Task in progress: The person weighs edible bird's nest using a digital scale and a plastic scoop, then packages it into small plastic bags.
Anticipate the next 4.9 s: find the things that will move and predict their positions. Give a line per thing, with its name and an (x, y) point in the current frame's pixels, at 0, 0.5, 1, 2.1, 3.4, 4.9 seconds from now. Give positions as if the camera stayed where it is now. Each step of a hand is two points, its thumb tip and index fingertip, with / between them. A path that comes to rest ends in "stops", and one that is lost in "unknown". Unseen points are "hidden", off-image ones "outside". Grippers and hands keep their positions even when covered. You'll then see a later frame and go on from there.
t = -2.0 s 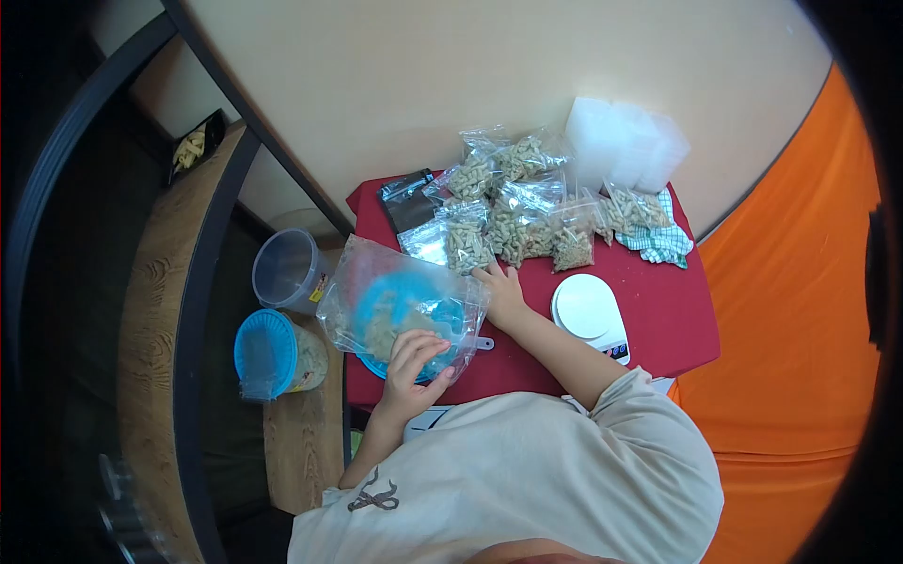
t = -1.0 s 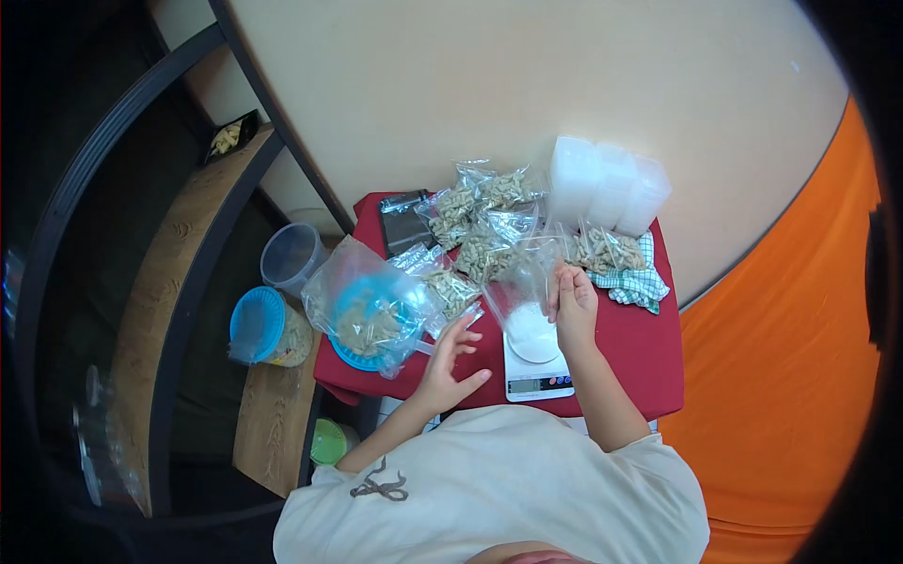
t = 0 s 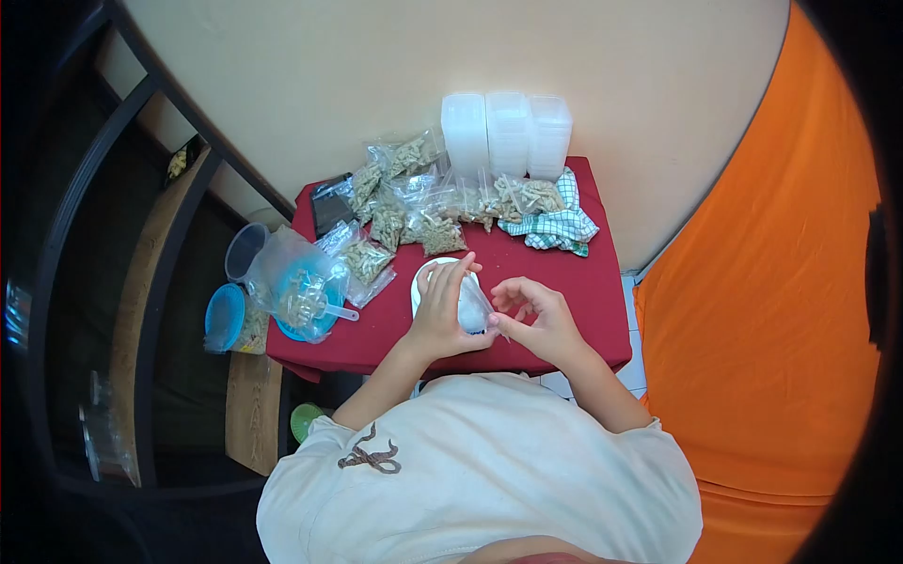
small clear zip bag: (473, 306) (484, 318) (463, 326) (469, 330) (229, 323) (270, 329)
translucent plastic scoop: (323, 306) (323, 306) (323, 306) (323, 306) (309, 299) (300, 303)
left hand: (492, 329)/(471, 254) (514, 339)/(465, 264) (487, 339)/(477, 283) (485, 346)/(485, 306) (227, 302)/(240, 288) (256, 299)/(273, 285)
right hand: (497, 313)/(498, 293) (496, 314)/(497, 312) (486, 326)/(481, 302) (489, 327)/(482, 313) (332, 318)/(324, 298) (304, 308)/(307, 304)

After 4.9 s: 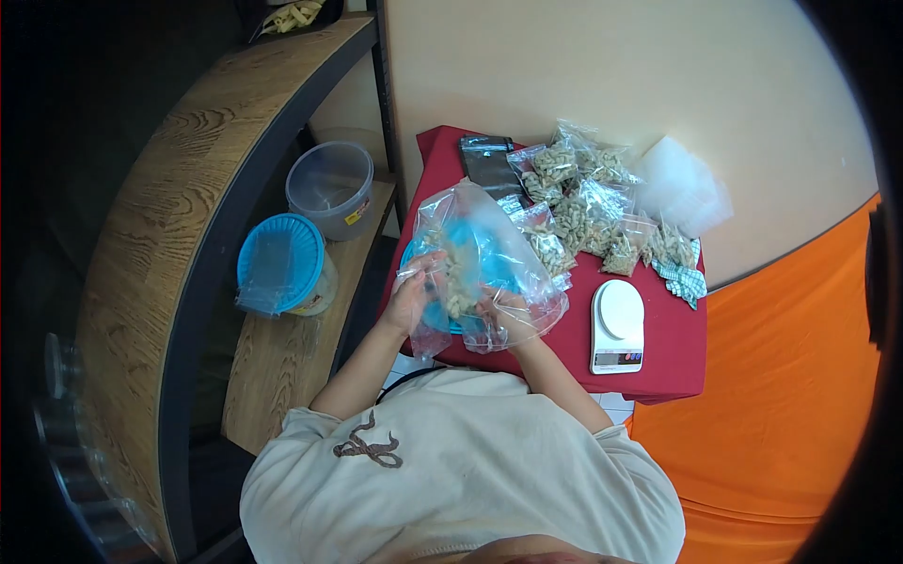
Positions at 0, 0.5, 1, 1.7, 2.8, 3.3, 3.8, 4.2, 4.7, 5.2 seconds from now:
small clear zip bag: (427, 317) (409, 308) (429, 313) (651, 323) (685, 308) (640, 313) (669, 305) (651, 312) stops
translucent plastic scoop: (468, 288) (494, 298) (574, 333) (715, 345) (780, 350) (762, 312) (765, 339) (737, 339) (660, 340) (554, 316)
left hand: (420, 271)/(435, 253) (409, 269)/(417, 251) (475, 306)/(433, 260) (672, 353)/(692, 303) (716, 335)/(724, 287) (681, 299)/(670, 261) (690, 310)/(679, 270) (669, 348)/(661, 282) (558, 334)/(566, 324) (531, 332)/(528, 326)
right hand: (480, 297)/(475, 290) (527, 320)/(521, 307) (592, 344)/(583, 339) (720, 343)/(711, 336) (775, 316)/(772, 309) (770, 294)/(760, 290) (768, 340)/(760, 337) (736, 350)/(727, 346) (664, 346)/(651, 338) (569, 341)/(562, 318)

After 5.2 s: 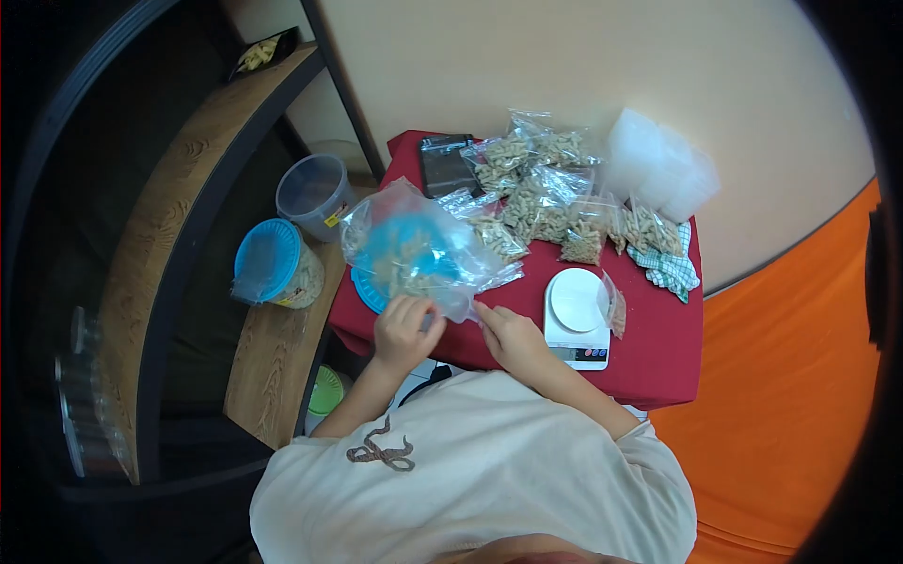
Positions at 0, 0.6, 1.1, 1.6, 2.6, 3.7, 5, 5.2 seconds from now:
translucent plastic scoop: (447, 296) (404, 272) (402, 274) (397, 281) (421, 277) stops
large clear bag of bird's nest: (416, 251) (431, 263) (429, 263) (425, 264) (429, 258) (436, 253) (414, 255) (418, 254)
left hand: (438, 314)/(431, 307) (338, 251)/(346, 242) (346, 243)/(349, 237) (340, 240)/(343, 234) (365, 269)/(369, 265) (370, 247)/(394, 236) (348, 252)/(378, 239) (353, 249)/(387, 238)
right hand: (486, 326)/(479, 303) (423, 276)/(411, 246) (430, 290)/(418, 261) (423, 305)/(404, 286) (460, 297)/(451, 265) (432, 288)/(431, 282) (455, 316)/(449, 285) (448, 317)/(437, 290)

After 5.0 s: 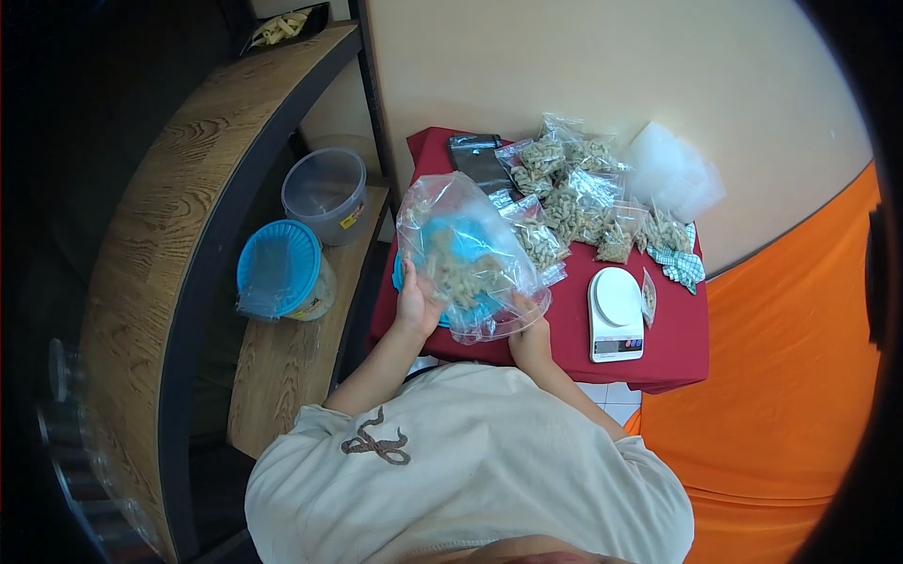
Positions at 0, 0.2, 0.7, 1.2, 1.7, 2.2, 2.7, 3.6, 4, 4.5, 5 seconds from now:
small clear zip bag: (648, 298) (648, 298) (648, 298) (648, 298) (648, 298) (648, 298) (648, 298) (669, 300) (642, 312) (603, 314) (615, 293)
translucent plastic scoop: (483, 281) (480, 281) (479, 282) (496, 280) (547, 313) (569, 326) (701, 307) (717, 321) (677, 317) (672, 314) (685, 279)
left hand: (404, 257)/(432, 242) (409, 253)/(443, 241) (414, 251)/(454, 241) (404, 256)/(423, 238) (415, 266)/(387, 259) (420, 278)/(377, 277) (627, 332)/(623, 274) (678, 326)/(689, 275) (650, 338)/(664, 289) (624, 329)/(623, 287) (627, 307)/(635, 265)
right hand: (518, 319)/(516, 289) (507, 321)/(499, 294) (500, 304)/(494, 293) (531, 306)/(522, 294) (586, 333)/(572, 322) (607, 344)/(594, 333) (722, 340)/(716, 325) (741, 346)/(734, 332) (708, 315)/(697, 309) (696, 303)/(690, 298) (712, 306)/(703, 293)

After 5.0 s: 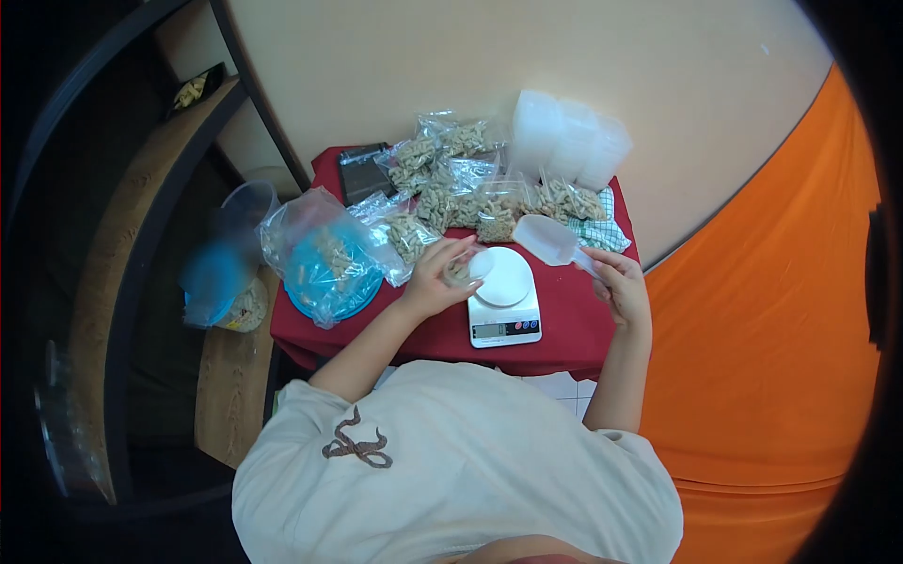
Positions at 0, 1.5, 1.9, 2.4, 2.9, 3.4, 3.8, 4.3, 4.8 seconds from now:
small clear zip bag: (463, 269) (507, 272) stops
translucent plastic scoop: (547, 241) (619, 268) (556, 276) (354, 281) (324, 274) (327, 272) (326, 269) (340, 278) (343, 286)
large clear bag of bird's nest: (320, 255) (320, 255) (320, 255) (323, 260) (342, 263) (338, 256) (334, 257) (342, 265) (349, 265)
left hand: (474, 281)/(467, 235) (467, 289)/(451, 253) (367, 297)/(336, 285) (351, 310)/(333, 304) (269, 262)/(278, 253) (259, 256)/(272, 246) (257, 258)/(270, 244) (269, 264)/(281, 250) (293, 269)/(304, 256)
right hand: (593, 267)/(579, 254) (649, 289)/(640, 278) (599, 284)/(588, 272) (392, 312)/(370, 286) (368, 295)/(334, 275) (351, 305)/(341, 277) (357, 301)/(340, 273) (371, 295)/(352, 274) (374, 314)/(363, 288)

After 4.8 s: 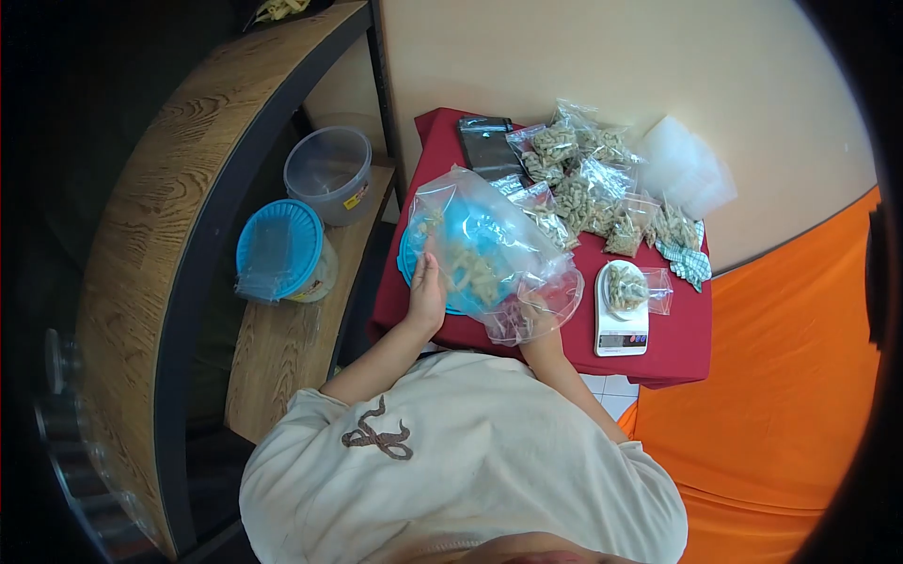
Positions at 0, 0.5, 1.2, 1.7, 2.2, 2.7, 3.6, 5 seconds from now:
translucent plastic scoop: (487, 281) (486, 278) (494, 288) (489, 286) (499, 267) (544, 294) (713, 314) (695, 300)
left hand: (430, 254)/(436, 237) (438, 239)/(450, 216) (455, 281)/(449, 256) (450, 255)/(465, 229) (432, 255)/(441, 229) (420, 267)/(388, 241) (670, 330)/(690, 273) (670, 320)/(679, 274)
right hand: (519, 316)/(516, 288) (503, 305)/(501, 284) (536, 323)/(531, 298) (507, 322)/(503, 297) (532, 302)/(525, 283) (582, 322)/(573, 304) (731, 340)/(726, 329) (720, 294)/(710, 291)

